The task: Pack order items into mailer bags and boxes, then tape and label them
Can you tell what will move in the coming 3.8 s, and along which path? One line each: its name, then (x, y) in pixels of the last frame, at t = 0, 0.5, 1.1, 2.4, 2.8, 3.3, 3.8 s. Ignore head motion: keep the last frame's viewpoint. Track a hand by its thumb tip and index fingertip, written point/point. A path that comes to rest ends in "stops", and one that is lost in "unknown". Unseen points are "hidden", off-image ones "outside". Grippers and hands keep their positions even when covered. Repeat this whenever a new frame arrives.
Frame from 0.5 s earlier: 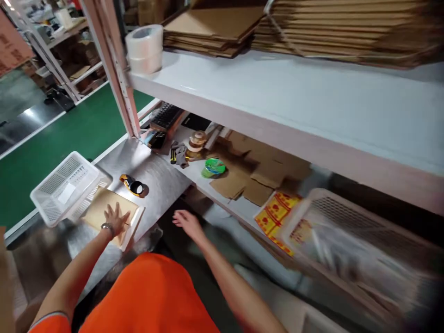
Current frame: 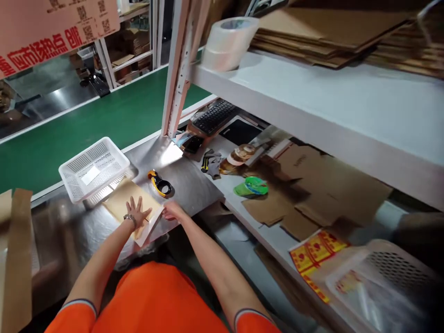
tan padded mailer bag: (134, 210) (131, 208) (131, 207) (124, 220) (130, 211) (127, 222) (131, 213)
left hand: (142, 227)/(149, 208) (145, 222)/(149, 208) (139, 249)/(141, 230) (117, 228)/(122, 218) (119, 228)/(127, 216) (115, 238)/(127, 226) (117, 209)/(113, 201)
right hand: (159, 200)/(160, 204) (154, 199)/(153, 201) (153, 210)/(155, 201) (121, 214)/(121, 209) (134, 196)/(143, 179) (140, 226)/(145, 221) unknown

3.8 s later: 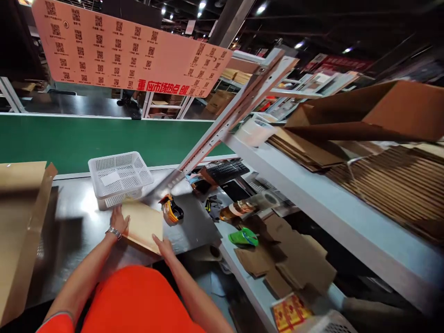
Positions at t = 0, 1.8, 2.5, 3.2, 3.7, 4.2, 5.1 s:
tan padded mailer bag: (142, 226) (156, 216) (152, 232) (149, 233) (148, 238) (151, 235) (149, 220)
left hand: (131, 217)/(125, 208) (126, 202)/(123, 198) (137, 219)/(135, 218) (136, 213)/(133, 215) unknown

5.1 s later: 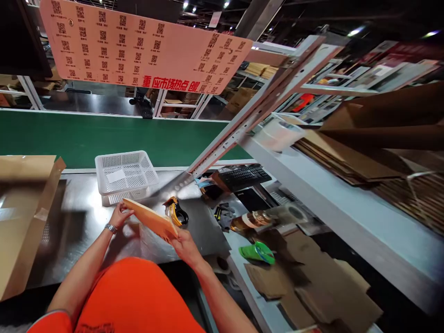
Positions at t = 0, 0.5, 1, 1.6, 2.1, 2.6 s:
white shipping label: (116, 176) (116, 176) (116, 176) (116, 176) (121, 179) (130, 186)
left hand: (134, 209)/(127, 204) (143, 239)/(147, 228) (145, 249)/(150, 236) (132, 192)/(135, 186) (119, 188)/(117, 182) (134, 199)/(133, 205)
right hand: (165, 235)/(160, 224) (155, 238)/(155, 225) (156, 235)/(166, 223) (145, 213)/(149, 203) (145, 217)/(149, 206) (167, 209)/(161, 211)

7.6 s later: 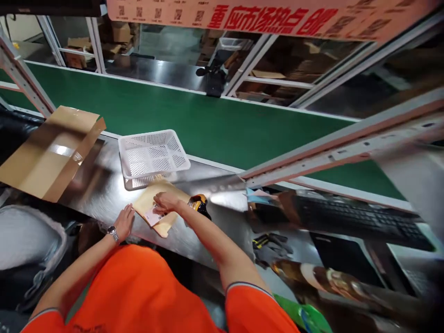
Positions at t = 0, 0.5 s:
left hand: (129, 223)/(135, 210) (144, 240)/(152, 225)

